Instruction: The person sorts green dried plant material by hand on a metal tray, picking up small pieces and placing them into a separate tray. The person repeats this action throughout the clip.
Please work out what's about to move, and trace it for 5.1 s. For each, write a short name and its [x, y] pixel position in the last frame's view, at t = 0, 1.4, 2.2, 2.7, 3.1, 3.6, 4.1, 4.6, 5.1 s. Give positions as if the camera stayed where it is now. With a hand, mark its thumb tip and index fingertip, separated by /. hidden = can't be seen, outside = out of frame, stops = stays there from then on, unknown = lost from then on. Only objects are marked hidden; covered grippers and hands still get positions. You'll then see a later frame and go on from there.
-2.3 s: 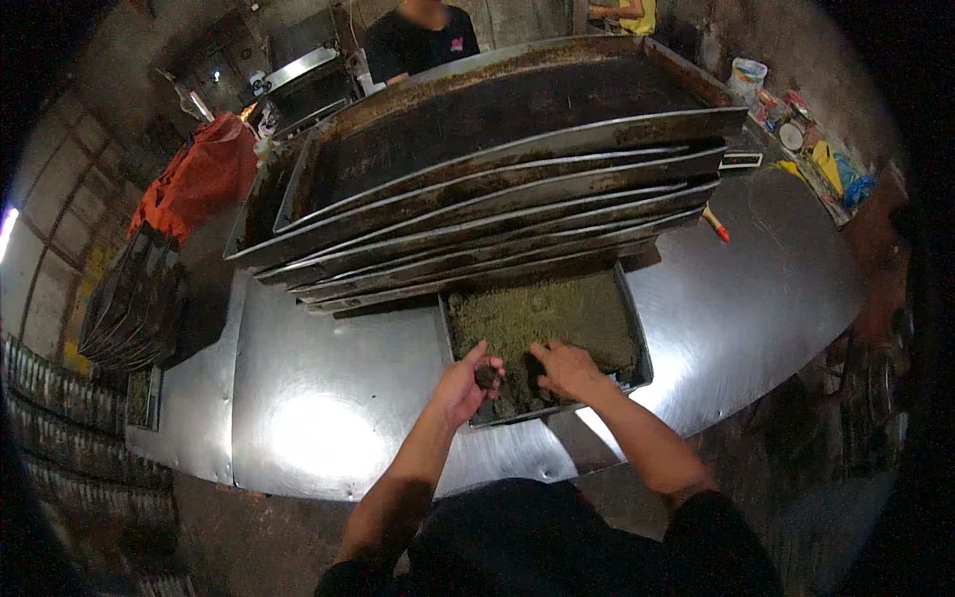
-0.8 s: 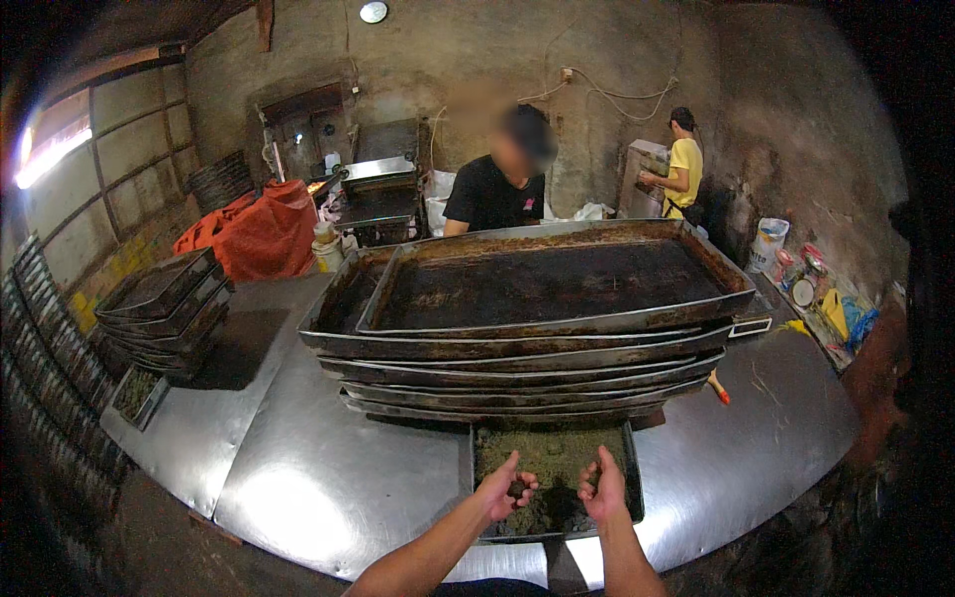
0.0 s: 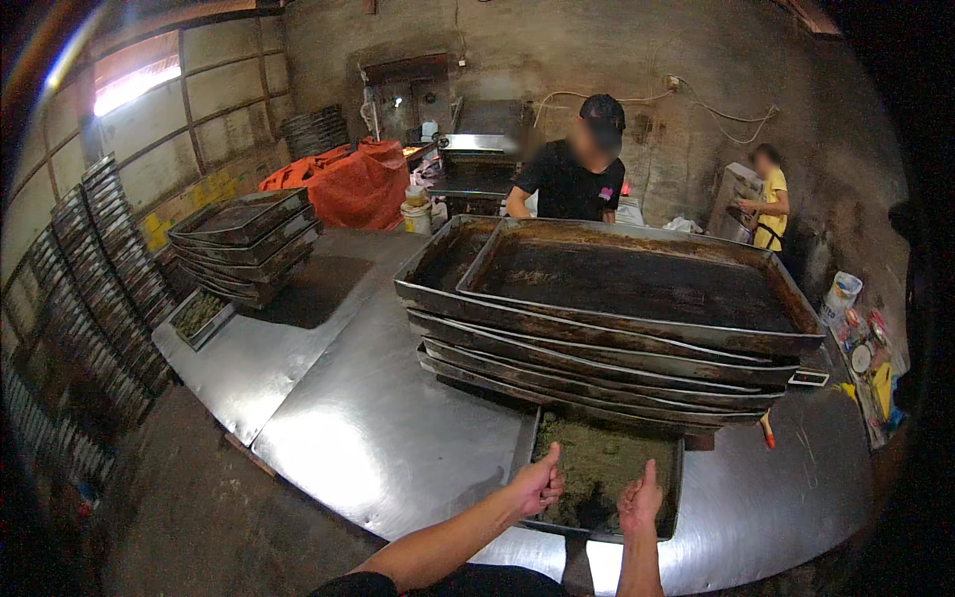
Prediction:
green paste ball: [546, 485] [314, 596] [262, 437] hidden hidden hidden hidden hidden hidden
green paste ball: [628, 503] [237, 375] hidden hidden hidden hidden hidden hidden hidden
flat slab of green paste: [639, 457] [639, 457] [639, 457] [639, 457] [639, 457] [639, 457] [639, 457] [642, 459] [658, 433]
left hand: [555, 444]/[553, 475] [298, 586]/[313, 587] [284, 540]/[265, 535] [289, 547]/[277, 541] [372, 513]/[373, 503] [539, 478]/[545, 472] [543, 491]/[554, 482] [545, 489]/[555, 481] [547, 483]/[553, 473]
right hand: [651, 465]/[639, 484] [239, 368]/[242, 377] [248, 418]/[249, 424] [291, 497]/[286, 492] [538, 445]/[545, 432] [669, 478]/[666, 483] [651, 478]/[650, 476] [650, 470]/[647, 477] [636, 456]/[661, 445]

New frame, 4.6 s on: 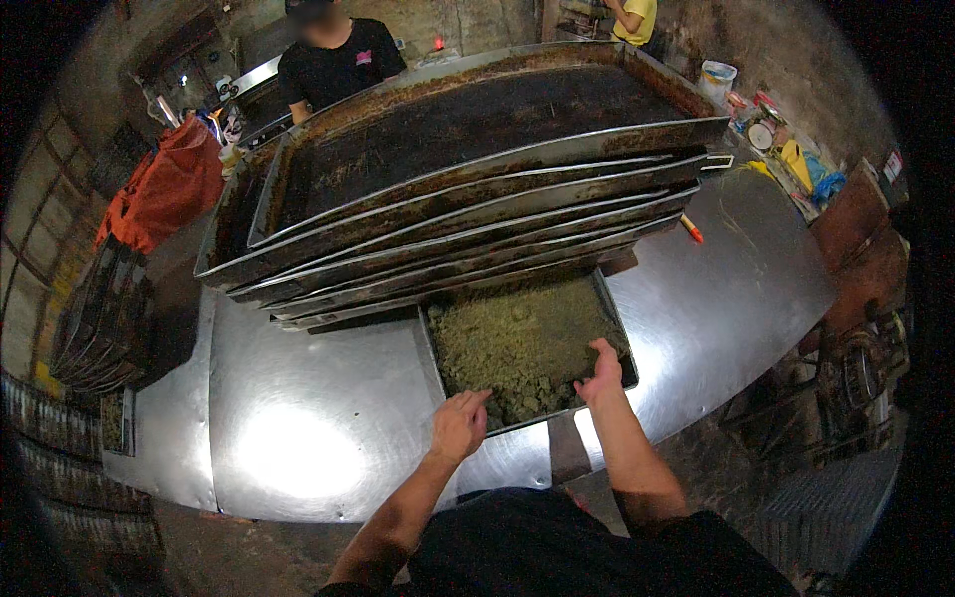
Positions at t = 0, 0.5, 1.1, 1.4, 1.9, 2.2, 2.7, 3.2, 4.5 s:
flat slab of green paste: [579, 328] [584, 307] [508, 329] [491, 333] stops
green paste ball: hidden hidden hidden hidden [532, 302] [557, 311] [573, 314] [561, 335] [514, 369]
left hand: [481, 406]/[487, 393] [478, 401]/[480, 387] [479, 376]/[473, 349] [501, 394]/[501, 356] [497, 397]/[501, 358] [504, 388]/[500, 355] [501, 357]/[496, 344] [475, 351]/[480, 352] [516, 354]/[516, 349]
right hand: [593, 340]/[593, 344] [568, 338]/[594, 314] [538, 333]/[542, 295] [522, 343]/[523, 306] [535, 313]/[536, 302] [550, 294]/[550, 289] [558, 273]/[566, 297] [550, 294]/[546, 295] [525, 367]/[516, 348]

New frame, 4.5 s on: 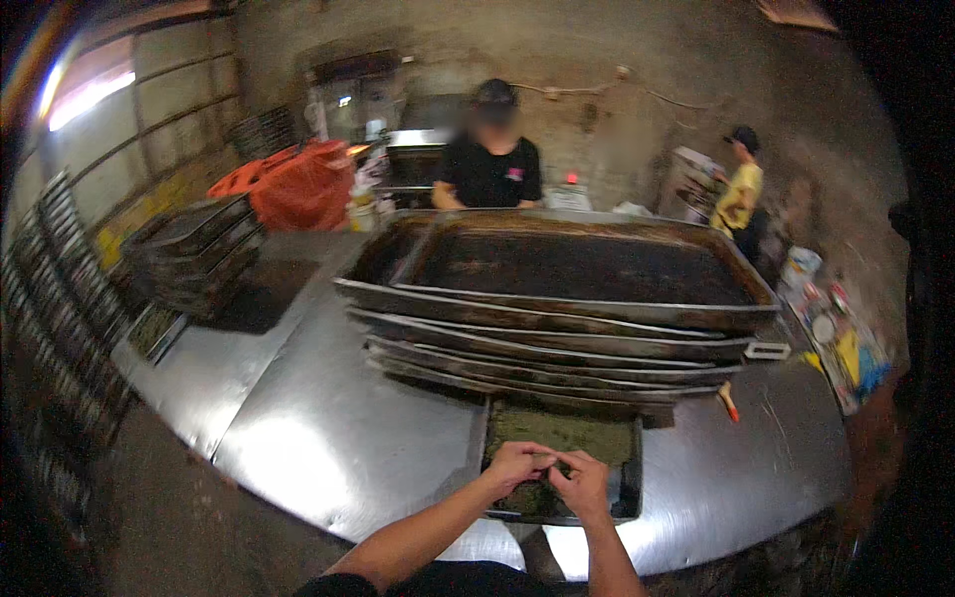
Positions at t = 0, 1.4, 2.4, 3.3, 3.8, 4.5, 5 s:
green paste ball: [548, 469] [514, 471] [414, 514] [342, 549] [288, 567] [146, 396] hidden
green paste ball: hidden [587, 470] [616, 484] [577, 452] [499, 446] hidden hidden
left hand: [554, 459]/[554, 456] [524, 435]/[528, 465] [409, 476]/[423, 507] [338, 539]/[352, 542] [264, 549]/[289, 561] [259, 576]/[265, 571] [277, 520]/[287, 518]
right hand: [558, 469]/[558, 452] [583, 464]/[586, 455] [630, 440]/[621, 478] [601, 438]/[591, 441] [506, 420]/[499, 435] [133, 387]/[137, 387] [295, 530]/[287, 515]

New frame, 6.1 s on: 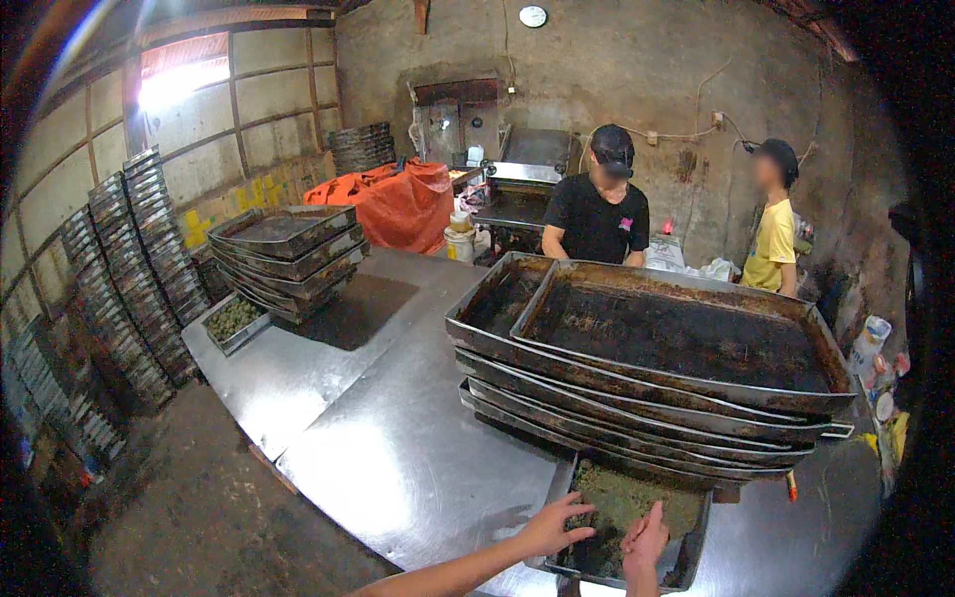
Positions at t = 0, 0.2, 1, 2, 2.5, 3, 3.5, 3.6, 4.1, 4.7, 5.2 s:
green paste ball: [634, 543] [648, 536] [403, 509] hidden hidden hidden hidden hidden hidden hidden hidden
green paste ball: hidden hidden hidden hidden hidden [616, 470] [641, 465] [645, 469] [666, 489] [646, 496] [656, 496]
left hand: [590, 532]/[592, 506] [496, 521]/[493, 509] outside outside [450, 565]/[448, 562] [480, 567]/[475, 552] [484, 557]/[473, 542] [496, 553]/[488, 538] [595, 516]/[589, 504] [610, 521]/[606, 513] [606, 523]/[602, 518]
right hand: [657, 504]/[642, 521] [659, 517]/[650, 522] [392, 489]/[393, 497] [501, 476]/[496, 474] [618, 486]/[624, 458] [615, 478]/[612, 469] [644, 448]/[639, 448] [650, 456]/[643, 457] [683, 448]/[673, 477] [655, 478]/[648, 468] [660, 472]/[654, 476]

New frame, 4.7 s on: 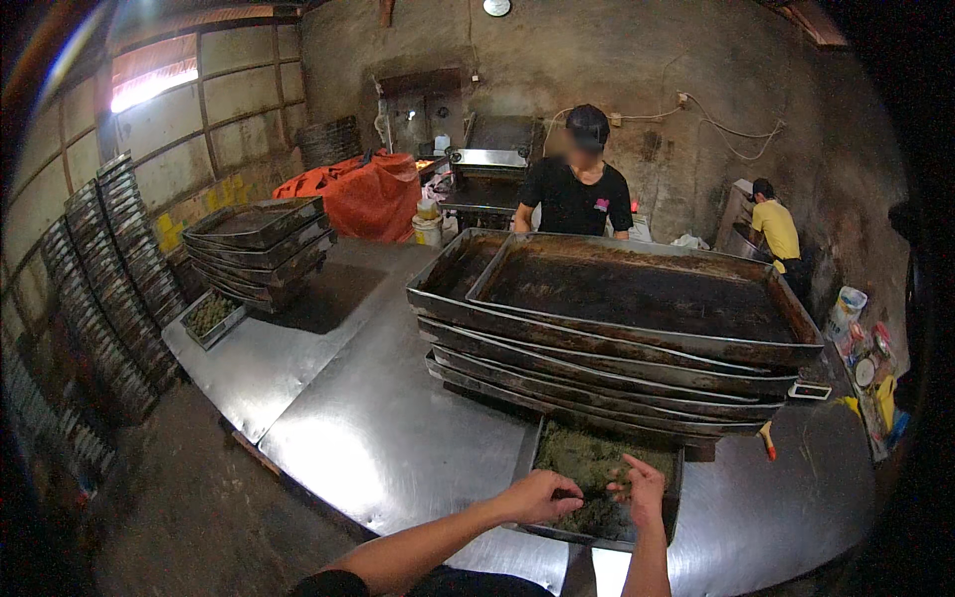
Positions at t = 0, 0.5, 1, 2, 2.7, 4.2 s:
green paste ball: [622, 485] [634, 486] [631, 482] [651, 495] [614, 485] [554, 488]
left hand: [580, 507]/[578, 499] [576, 509]/[574, 504] [575, 512]/[574, 507] [598, 485]/[600, 492] [608, 476]/[612, 469] [558, 450]/[567, 476]
right hand: [632, 467]/[625, 457] [638, 461]/[632, 465] [633, 473]/[631, 465] [665, 467]/[655, 474] [609, 491]/[616, 472] [637, 488]/[631, 482]

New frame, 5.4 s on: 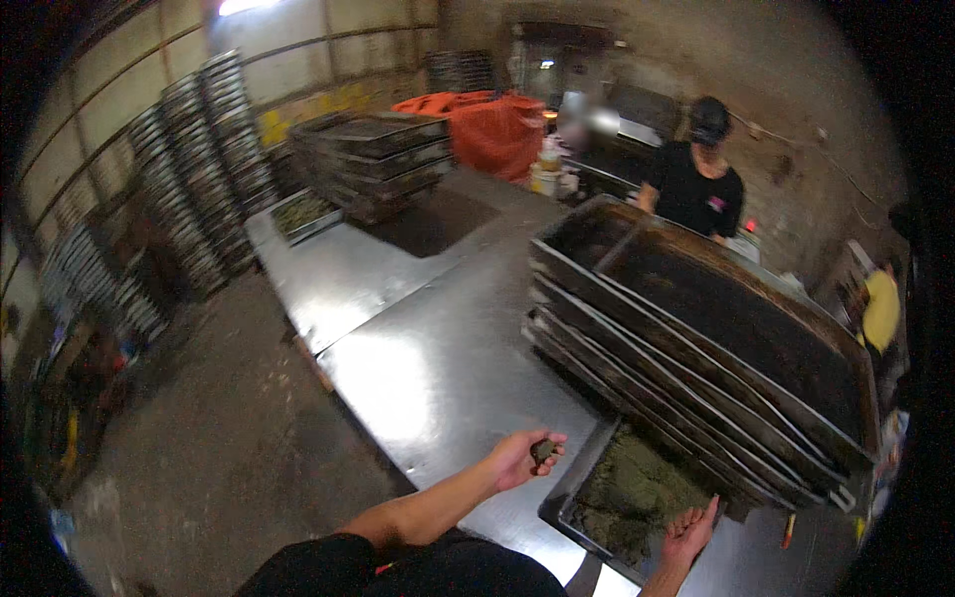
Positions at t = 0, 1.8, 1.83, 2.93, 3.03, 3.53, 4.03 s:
left hand: [546, 422]/[560, 437] [284, 199]/[307, 220] [298, 207]/[319, 226] [404, 448]/[407, 453] [409, 455]/[413, 458] [409, 467]/[413, 471] [429, 470]/[434, 474]
right hand: [717, 500]/[700, 514] [492, 468]/[493, 463] [489, 471]/[490, 467] [644, 498]/[664, 467] [641, 497]/[659, 468] [646, 495]/[655, 479] [690, 483]/[694, 479]

